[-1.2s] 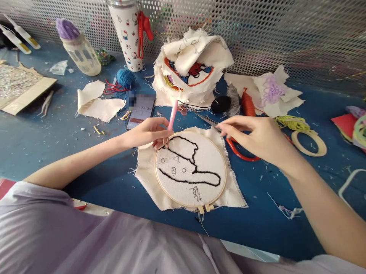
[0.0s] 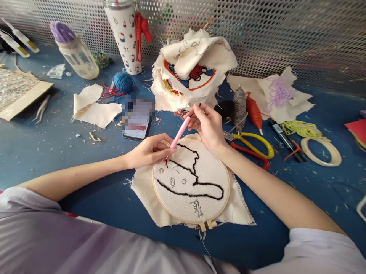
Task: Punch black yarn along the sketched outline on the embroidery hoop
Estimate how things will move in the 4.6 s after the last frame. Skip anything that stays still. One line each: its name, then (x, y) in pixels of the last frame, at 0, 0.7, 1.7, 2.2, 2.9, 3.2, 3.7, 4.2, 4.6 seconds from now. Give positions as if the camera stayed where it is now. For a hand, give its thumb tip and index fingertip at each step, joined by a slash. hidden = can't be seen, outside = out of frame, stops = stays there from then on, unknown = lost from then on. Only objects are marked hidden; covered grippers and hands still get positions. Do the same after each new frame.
pink punch needle: (179, 135) (177, 130) (205, 125) (229, 127) (225, 122) (233, 122) (228, 123) (221, 120) (224, 112)
embroidery hoop with black outline on fabric: (192, 180) (192, 180) (190, 181) (191, 173) (171, 170) (187, 166) (187, 165) (184, 163) (181, 162)
left hand: (177, 150)/(174, 149) (176, 146)/(171, 145) (158, 182)/(145, 182) (157, 193)/(162, 169) (179, 131)/(185, 132) (194, 132)/(207, 128) (167, 173)/(174, 150) (167, 198)/(170, 162) (176, 199)/(175, 164)
right hand: (194, 102)/(191, 113) (202, 97)/(186, 113) (200, 130)/(200, 136) (223, 128)/(218, 135) (223, 119)/(220, 129) (231, 119)/(224, 127) (218, 124)/(213, 130) (205, 119)/(210, 120) (207, 110)/(212, 112)

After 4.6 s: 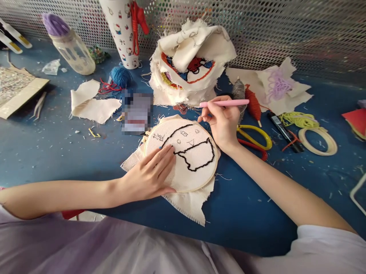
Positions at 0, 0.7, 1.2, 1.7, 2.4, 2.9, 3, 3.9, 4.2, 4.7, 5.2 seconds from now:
pink punch needle: (223, 104) (221, 134) (224, 125) (225, 112) (237, 118) (210, 130) (211, 129) (209, 135) (210, 141) (210, 139) (198, 147)
embroidery hoop with black outline on fabric: (181, 155) (182, 156) (185, 164) (187, 167) (185, 159) stops
left hand: (177, 190)/(176, 157) (175, 144)/(170, 124) (169, 146)/(165, 130) (171, 148)/(166, 136) (168, 140)/(162, 131) (168, 139)/(160, 130) (168, 139)/(161, 130) (168, 139)/(161, 131) (169, 139)/(161, 131) (169, 139)/(161, 131) (159, 132)/(160, 129)
right hand: (206, 102)/(212, 104) (201, 136)/(205, 135) (206, 127)/(208, 126) (211, 112)/(212, 113) (216, 117)/(213, 119) (197, 128)/(198, 140) (198, 126)/(200, 138) (190, 136)/(193, 143) (186, 138)/(192, 146) (187, 139)/(190, 144) (176, 149)/(181, 151)

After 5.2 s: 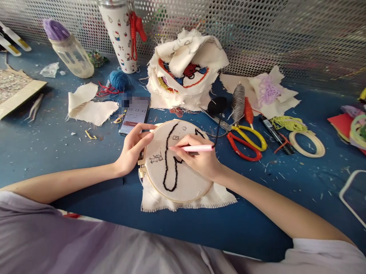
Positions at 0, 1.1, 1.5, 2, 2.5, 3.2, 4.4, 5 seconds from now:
pink punch needle: (193, 148) (192, 164) stops
embroidery hoop with black outline on fabric: (180, 161) (184, 180) stops
black yarn ball: (217, 106) (217, 106) (218, 98) (193, 111) (199, 118) (211, 104) (200, 119) (225, 95)
left hand: (155, 134)/(157, 131) (145, 184)/(150, 181) (173, 146)/(177, 134) (201, 128)/(196, 136) (172, 136)/(161, 143) (144, 167)/(137, 171) (171, 125)/(157, 130) (150, 157)/(139, 162)
right hand: (172, 150)/(177, 153) (209, 101)/(218, 90) (198, 103)/(206, 94) (177, 102)/(186, 102) (193, 117)/(181, 116) (201, 113)/(196, 106) (190, 122)/(185, 118) (220, 81)/(215, 95)

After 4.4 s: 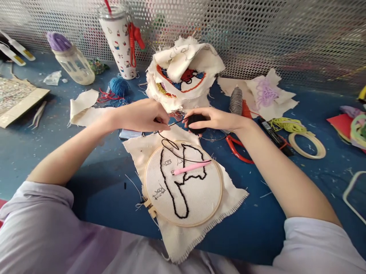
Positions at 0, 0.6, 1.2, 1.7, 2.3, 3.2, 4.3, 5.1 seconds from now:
pink punch needle: (191, 167) (191, 167) (191, 167) (191, 167) (191, 167) (191, 167) (204, 165) (201, 165)
embroidery hoop with black outline on fabric: (184, 183) (184, 183) (184, 183) (184, 183) (184, 183) (184, 183) (189, 184) (188, 172)
black yarn ball: (197, 123) (222, 99) (208, 106) (208, 106) (212, 107) (212, 111) (215, 110) (215, 110)
left hand: (169, 129)/(156, 135) (149, 161)/(138, 166) (165, 135)/(152, 141) (167, 141)/(164, 144) (160, 149)/(155, 149) (168, 126)/(168, 119) (167, 166)/(166, 161) (167, 154)/(164, 148)
right hand: (188, 126)/(183, 122) (217, 86)/(213, 99) (218, 90)/(222, 95) (187, 132)/(189, 132) (203, 108)/(210, 100) (203, 115)/(202, 113) (206, 165)/(222, 172) (185, 129)/(175, 124)

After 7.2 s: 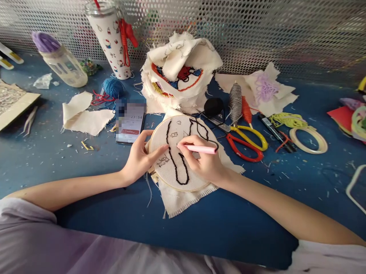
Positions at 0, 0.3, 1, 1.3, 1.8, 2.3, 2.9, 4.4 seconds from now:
pink punch needle: (198, 149) (207, 146) (214, 142) (215, 142) (203, 149) (217, 147) (199, 155) (221, 147)
right hand: (181, 148)/(181, 149) (189, 144)/(191, 147) (195, 140)/(197, 146) (196, 140)/(199, 147) (182, 148)/(186, 151) (195, 144)/(200, 150) (182, 151)/(182, 154) (198, 144)/(200, 147)

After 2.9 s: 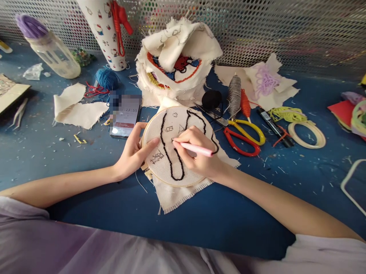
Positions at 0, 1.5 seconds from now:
pink punch needle: (194, 148) (217, 140)
right hand: (177, 144)/(177, 147) (194, 137)/(195, 140)

